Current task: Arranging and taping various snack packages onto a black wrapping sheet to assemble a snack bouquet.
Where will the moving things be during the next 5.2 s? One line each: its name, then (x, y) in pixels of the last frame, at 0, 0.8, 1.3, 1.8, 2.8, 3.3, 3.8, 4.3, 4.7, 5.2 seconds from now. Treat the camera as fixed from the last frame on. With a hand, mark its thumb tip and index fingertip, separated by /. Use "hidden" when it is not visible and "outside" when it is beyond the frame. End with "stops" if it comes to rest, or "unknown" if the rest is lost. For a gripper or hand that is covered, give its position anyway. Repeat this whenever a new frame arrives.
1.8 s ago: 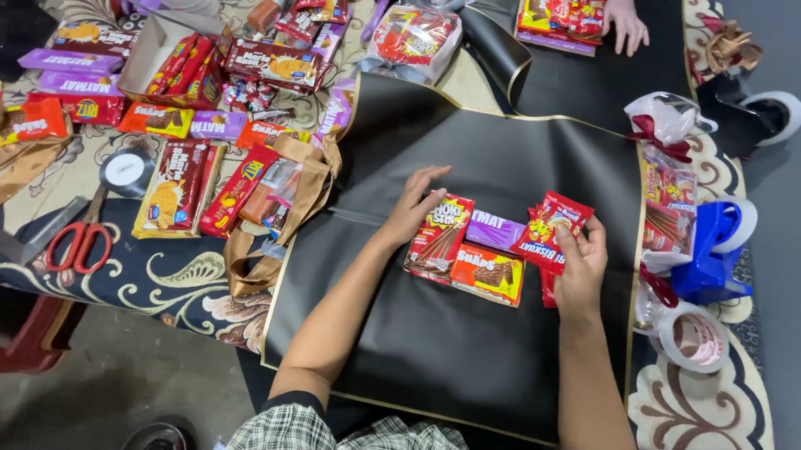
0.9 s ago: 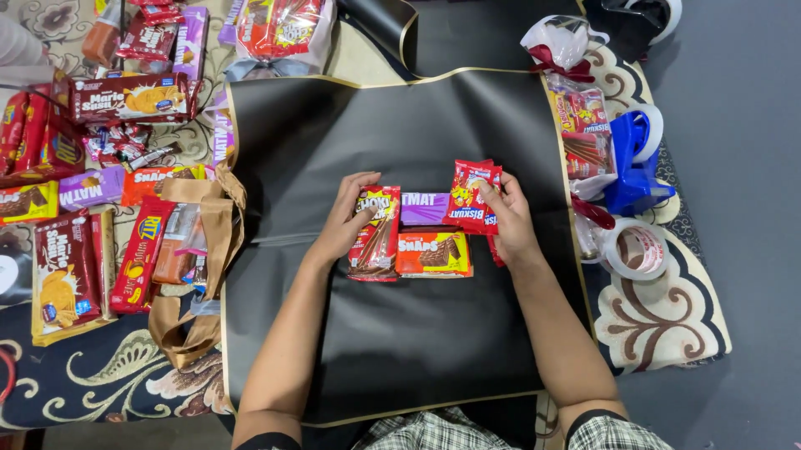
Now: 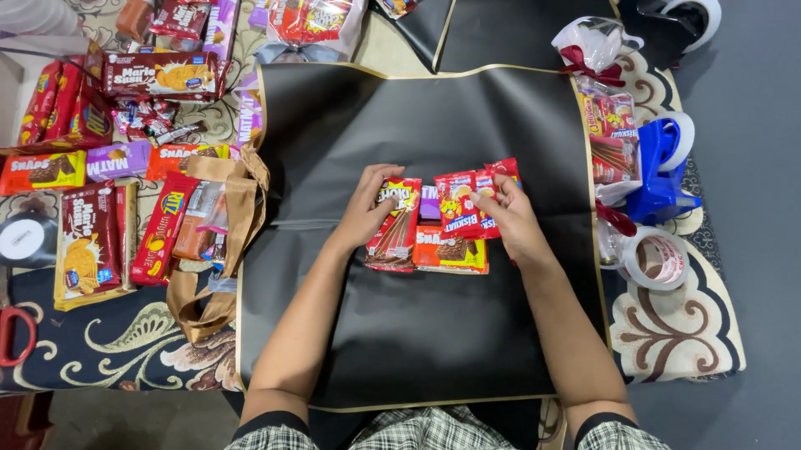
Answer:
red Biskuat packet: (459, 204) (448, 207) (451, 210) (451, 210) (449, 207) (445, 207) (451, 207) (451, 207) (449, 205) (500, 194)
red Biskuat packet: (486, 204) (445, 179) (463, 155) (452, 196) (467, 175) (465, 182) (492, 170) (501, 170) (470, 179) (513, 172)
left hand: (394, 202)/(403, 172) (395, 202)/(404, 173) (395, 204)/(405, 175) (396, 204)/(405, 175) (400, 204)/(411, 179) (409, 214)/(415, 185) (400, 202)/(410, 180) (406, 209)/(415, 185) stops
right hand: (475, 198)/(482, 180) (445, 195)/(438, 176) (458, 156)/(460, 142) (442, 200)/(440, 184) (453, 212)/(460, 190) (453, 206)/(455, 197) (485, 190)/(482, 183) (509, 180)/(499, 180) (455, 220)/(460, 195) (498, 216)/(522, 190)

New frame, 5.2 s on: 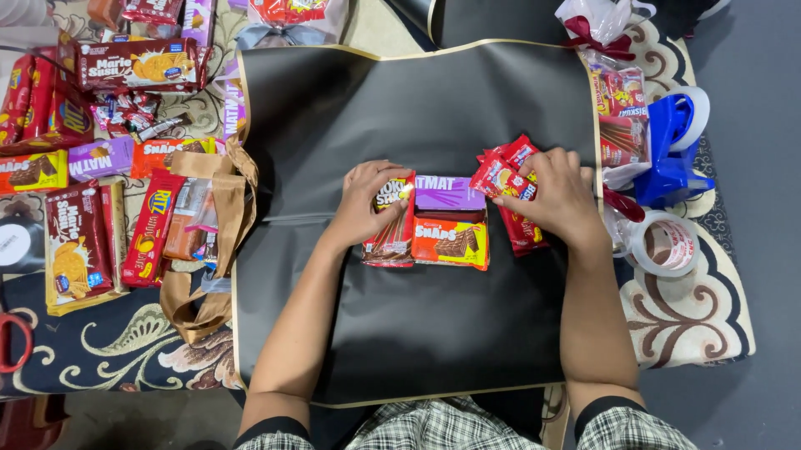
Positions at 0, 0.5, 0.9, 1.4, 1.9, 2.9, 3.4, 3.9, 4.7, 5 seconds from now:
red Biskuat packet: (517, 156) (538, 166) (538, 166) (538, 166) (538, 166) (533, 151) (447, 196) (448, 195) (465, 180) (515, 182)
left hand: (406, 205)/(410, 174) (404, 204)/(411, 174) (401, 204)/(410, 173) (404, 200)/(412, 170) (394, 191)/(399, 156) (410, 207)/(418, 182) (408, 205)/(418, 177) (408, 205)/(420, 179) (408, 204)/(417, 170) (408, 204)/(416, 171)
right hand: (501, 204)/(526, 176) (460, 272)/(461, 226) (460, 267)/(459, 220) (453, 274)/(449, 226) (455, 280)/(450, 227) (534, 154)/(546, 143) (459, 183)/(452, 180) (446, 203)/(445, 180) (469, 180)/(474, 167) (526, 165)/(528, 155)

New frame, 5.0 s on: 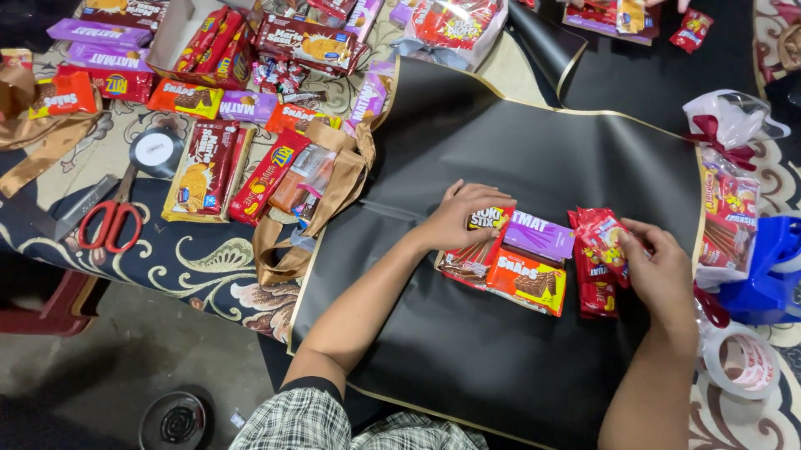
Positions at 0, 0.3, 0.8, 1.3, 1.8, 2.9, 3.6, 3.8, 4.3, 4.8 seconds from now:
red Biskuat packet: (588, 243) (588, 243) (615, 221) (537, 207) (486, 176) (481, 174) (496, 193) (497, 195) (520, 203) (571, 197)
red Biskuat packet: (608, 245) (614, 254) (646, 230) (530, 237) (485, 213) (484, 205) (506, 224) (509, 229) (544, 229) (605, 220)
left hand: (495, 232)/(513, 205) (495, 231)/(513, 206) (497, 229)/(515, 207) (504, 233)/(508, 171) (485, 199)/(470, 145) (484, 191)/(462, 141) (505, 224)/(484, 180) (504, 234)/(484, 181) (494, 205)/(509, 181) (494, 198)/(507, 190)
right hand: (623, 233)/(625, 225) (588, 255)/(626, 248) (624, 221)/(639, 215) (532, 248)/(548, 223) (532, 241)/(541, 210) (502, 252)/(530, 218) (511, 251)/(535, 221) (515, 249)/(534, 216) (556, 235)/(562, 216) (624, 219)/(625, 206)

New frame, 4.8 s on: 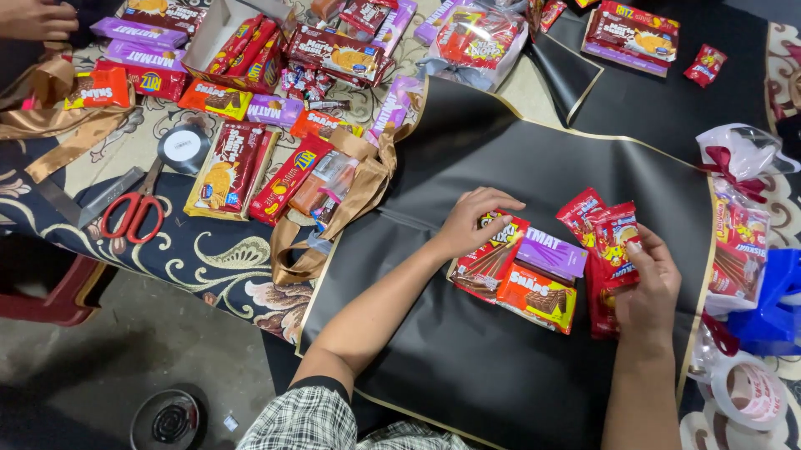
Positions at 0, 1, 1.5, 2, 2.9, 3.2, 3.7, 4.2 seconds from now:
red Biskuat packet: (584, 219) (535, 246) (545, 267) (542, 273) (530, 271) (566, 252) (546, 258) (529, 209)
red Biskuat packet: (617, 244) (567, 252) (558, 255) (551, 257) (548, 258) (580, 250) (575, 256) (581, 232)
red Choki Stix packet: (488, 255) (489, 253) (490, 256) (490, 255) (488, 255) (490, 255) (512, 255) (512, 255)
left hand: (509, 216)/(522, 208) (504, 240)/(530, 217) (502, 241)/(528, 225) (502, 236)/(527, 219) (499, 241)/(522, 219) (502, 242)/(526, 218) (556, 274)/(572, 246) (526, 218)/(525, 195)
right hand: (637, 243)/(637, 231) (571, 253)/(575, 241) (563, 255)/(568, 243) (580, 251)/(581, 244) (540, 273)/(564, 247) (572, 254)/(595, 240) (572, 260)/(598, 232) (605, 246)/(618, 223)

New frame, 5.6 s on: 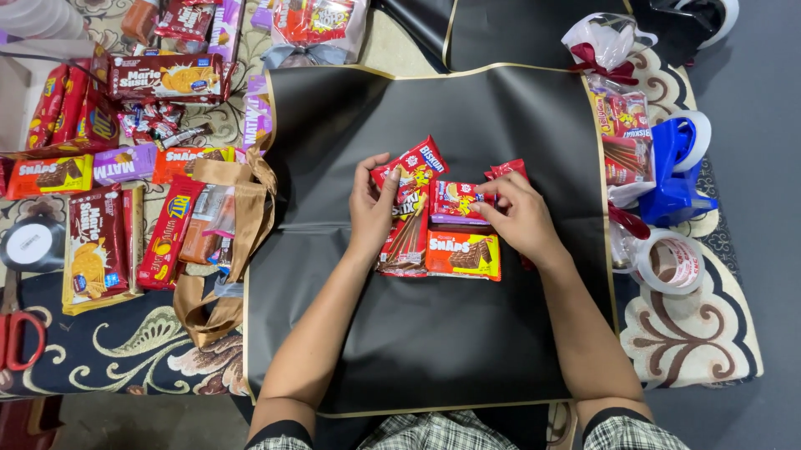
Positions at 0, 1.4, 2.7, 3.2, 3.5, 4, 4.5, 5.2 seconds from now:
red Biskuat packet: (411, 171) (439, 186) (441, 209) stops
red Biskuat packet: (461, 200) (505, 191) (476, 208) (475, 209) (476, 208) (477, 211) stops
left hand: (403, 171)/(394, 154) (436, 206)/(438, 180) (437, 228)/(443, 188) (445, 232)/(444, 186) (448, 230)/(448, 186) (442, 231)/(446, 193) stops
right hand: (480, 209)/(478, 191) (511, 197)/(529, 163) (475, 189)/(475, 180) (476, 189)/(472, 177) (476, 200)/(473, 178) (477, 214)/(474, 188) (478, 218)/(474, 189) (481, 222)/(487, 193)

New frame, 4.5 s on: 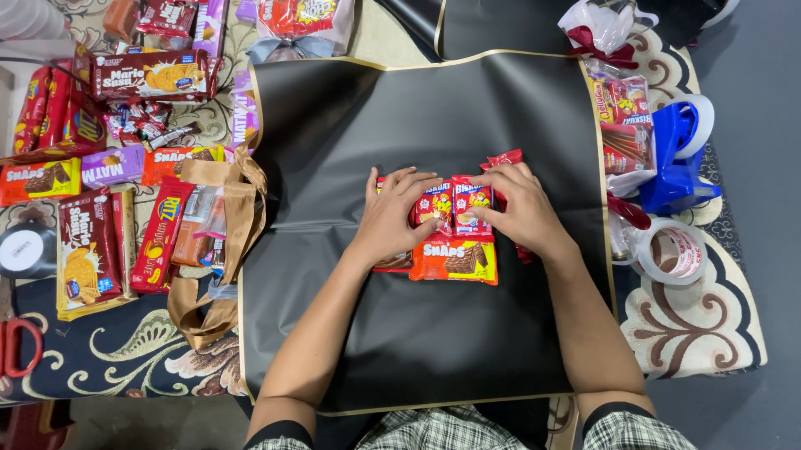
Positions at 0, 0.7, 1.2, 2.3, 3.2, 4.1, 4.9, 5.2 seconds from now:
orange and yellow Snaps packet: (454, 261) (454, 261) (449, 259) (460, 304) stops
right hand: (474, 211)/(470, 182) (477, 215)/(483, 185) (457, 298)/(462, 257) (476, 234)/(484, 200) (470, 225)/(467, 186) (449, 291)/(446, 225) (463, 300)/(465, 273) (457, 337)/(454, 313)

